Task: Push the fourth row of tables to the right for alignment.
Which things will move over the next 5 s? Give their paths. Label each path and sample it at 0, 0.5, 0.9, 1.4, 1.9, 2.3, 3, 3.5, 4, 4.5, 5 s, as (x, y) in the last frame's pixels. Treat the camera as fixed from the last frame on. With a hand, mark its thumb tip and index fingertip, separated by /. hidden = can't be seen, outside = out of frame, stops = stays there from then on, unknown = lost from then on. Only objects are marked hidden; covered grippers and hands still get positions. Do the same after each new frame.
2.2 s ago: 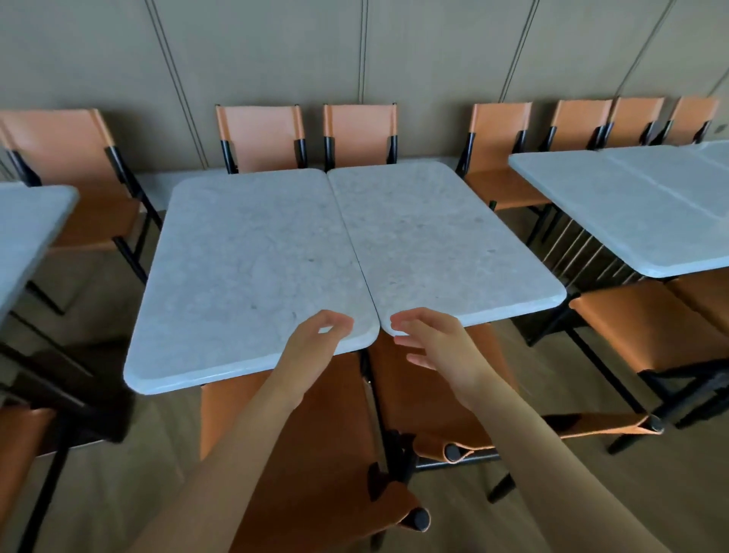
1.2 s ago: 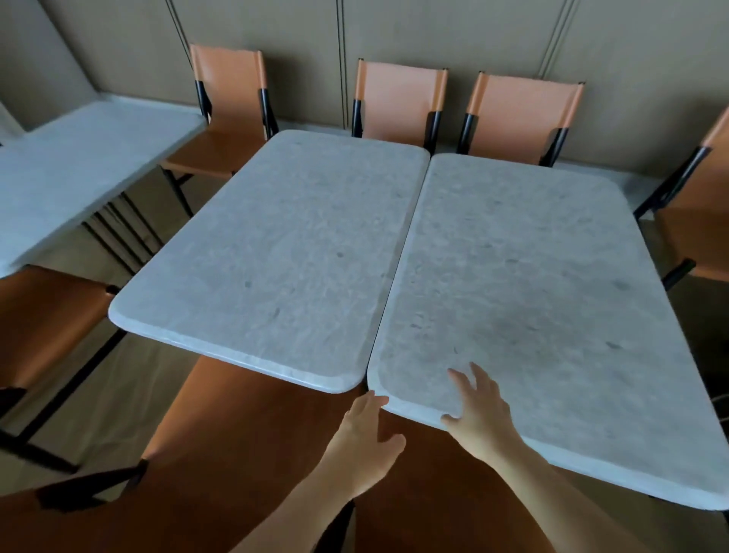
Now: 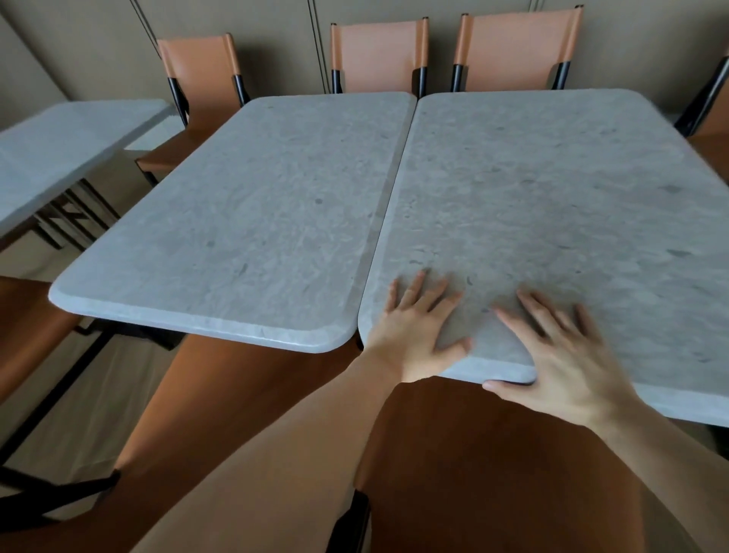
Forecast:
grey marble-top table: (558, 211) (551, 209) (547, 213) (546, 210) (550, 217) (521, 224) stops
left hand: (472, 341)/(460, 288) (462, 384)/(467, 299) (467, 382)/(471, 296) (468, 382)/(471, 295) (475, 346)/(474, 294) (487, 290)/(468, 276) (513, 286)/(465, 279) (506, 291)/(464, 282) (539, 218)/(485, 173) (626, 160)/(566, 122) (636, 146)/(564, 151)
right hand: (488, 387)/(504, 316) (488, 388)/(506, 317) (486, 384)/(499, 312) (487, 384)/(496, 311) (487, 388)/(495, 309) (535, 340)/(540, 266) (631, 370)/(607, 340) (624, 370)/(591, 287) (640, 260)/(596, 220) (606, 114)/(578, 69) (643, 112)/(611, 105)

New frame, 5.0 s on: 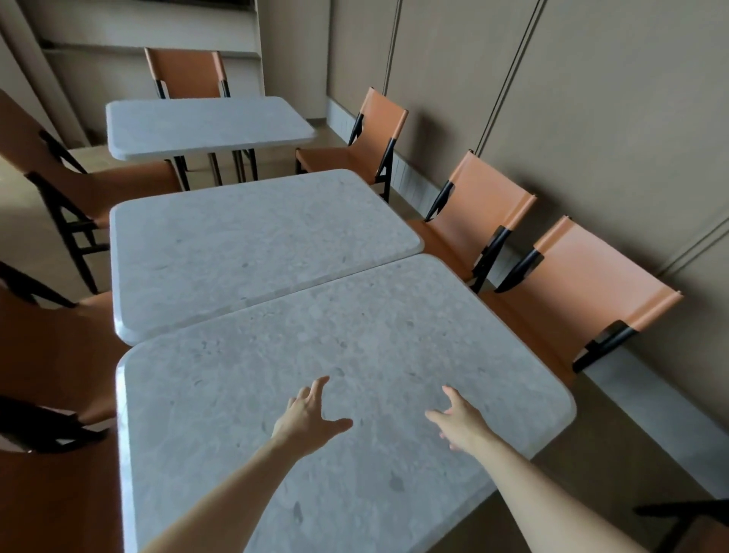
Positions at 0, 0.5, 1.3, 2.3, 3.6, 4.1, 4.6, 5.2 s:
left hand: (351, 418)/(326, 373) (382, 376)/(350, 348) (431, 287)/(405, 276) (424, 274)/(415, 260) (423, 277)/(403, 259) stops
right hand: (427, 409)/(444, 384) (472, 360)/(488, 358) (472, 299)/(483, 304) (456, 271)/(460, 293) (432, 230)/(419, 233) (436, 226)/(417, 237) (439, 228)/(420, 233) (442, 226)/(423, 232)

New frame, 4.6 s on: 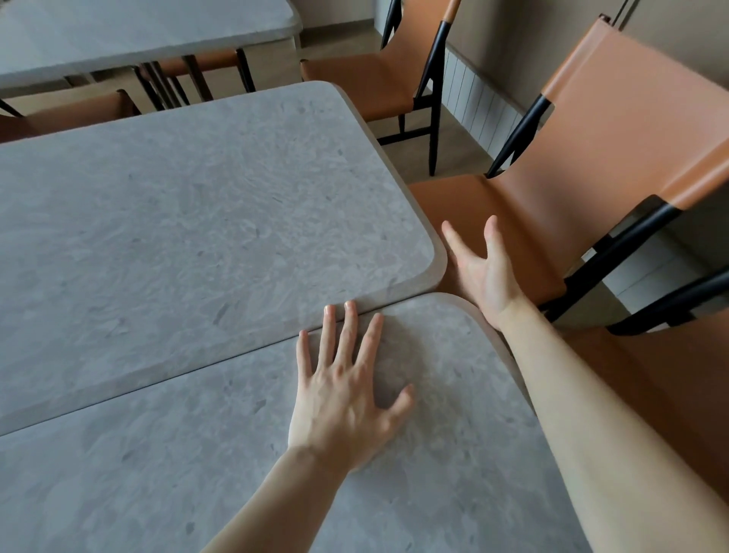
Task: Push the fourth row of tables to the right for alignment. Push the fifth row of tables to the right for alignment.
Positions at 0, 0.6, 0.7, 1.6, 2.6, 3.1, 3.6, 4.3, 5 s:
left hand: (410, 385)/(375, 314) (410, 385)/(376, 310) (410, 382)/(374, 308) outside unknown
right hand: (487, 225)/(444, 229) (496, 222)/(449, 228) (466, 235)/(458, 232) outside/(463, 521) unknown

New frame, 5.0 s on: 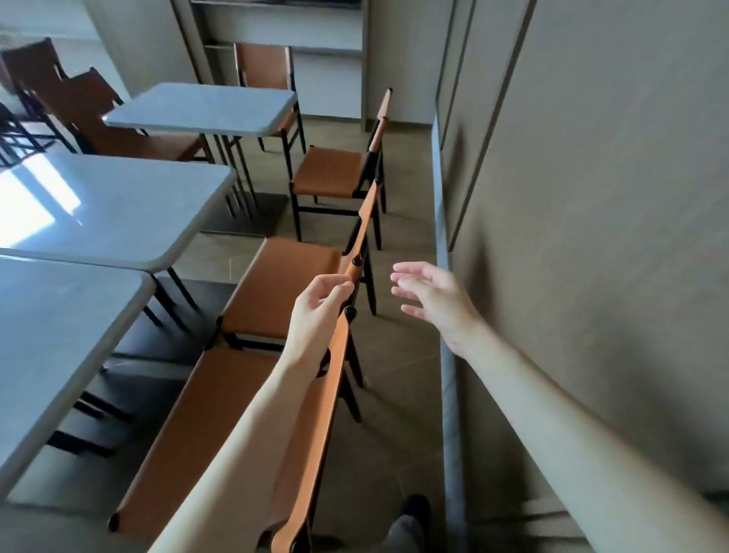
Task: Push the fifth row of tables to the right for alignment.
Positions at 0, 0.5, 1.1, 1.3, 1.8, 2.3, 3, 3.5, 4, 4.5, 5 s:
grey marble-top table: (97, 205) (97, 205) (97, 205) (97, 205) (97, 205) (103, 212) (95, 219) (88, 220) (81, 220) stops
left hand: (351, 282)/(356, 279) (250, 223)/(255, 221) (188, 229)/(191, 227) (209, 217)/(206, 220) (204, 221)/(170, 209) (204, 222)/(169, 210) (203, 219)/(168, 208) (201, 218)/(165, 207) (209, 198)/(199, 204) (156, 134)/(139, 132) (92, 248)/(68, 254)
right hand: (401, 276)/(393, 269) (295, 205)/(286, 201) (208, 223)/(200, 220) (225, 208)/(215, 202) (218, 192)/(194, 177) (215, 204)/(186, 193) (215, 207)/(188, 196) (212, 206)/(185, 193) (192, 191)/(185, 192) (153, 122)/(140, 124) (97, 205)/(78, 205)

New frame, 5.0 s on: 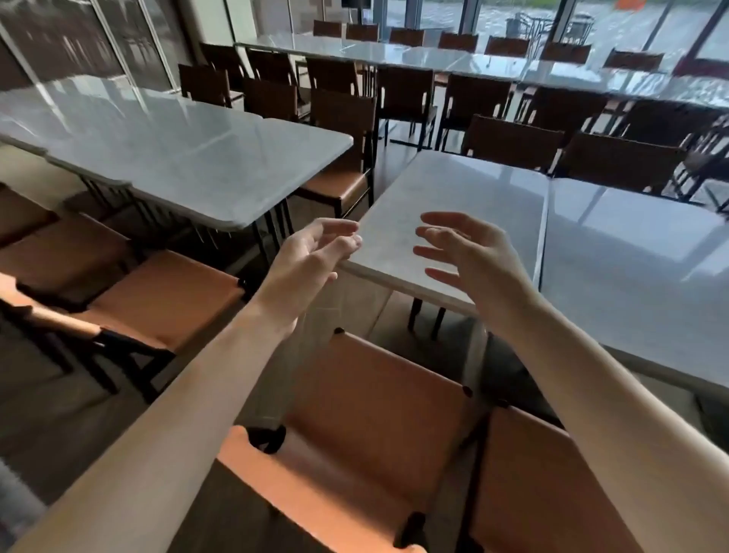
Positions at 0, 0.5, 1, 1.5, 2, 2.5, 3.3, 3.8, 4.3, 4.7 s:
left hand: (361, 237)/(363, 226) (93, 219)/(123, 216) outside/(22, 170) outside outside outside (135, 165)/(127, 171) (163, 178)/(160, 199) (172, 186)/(167, 203) (110, 148)/(103, 150)
right hand: (428, 230)/(420, 217) (190, 192)/(180, 179) (102, 146)/(90, 138) (42, 121)/(33, 118) (31, 119)/(24, 117) (46, 125)/(41, 125) (174, 151)/(167, 148) (186, 184)/(174, 183) (174, 175)/(168, 174) (146, 136)/(135, 129)

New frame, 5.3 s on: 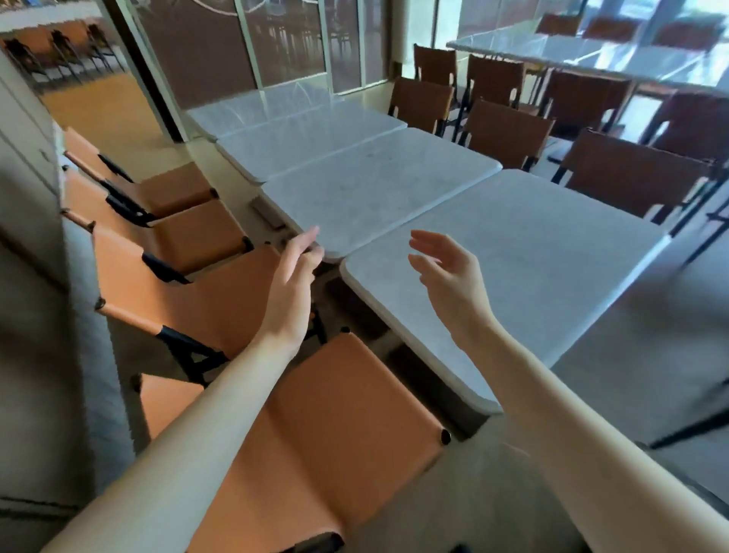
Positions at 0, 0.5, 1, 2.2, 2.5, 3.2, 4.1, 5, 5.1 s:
left hand: (323, 250)/(324, 224) (668, 233)/(650, 214) outside outside outside outside outside outside outside
right hand: (417, 258)/(411, 233) outside outside outside outside outside outside outside outside

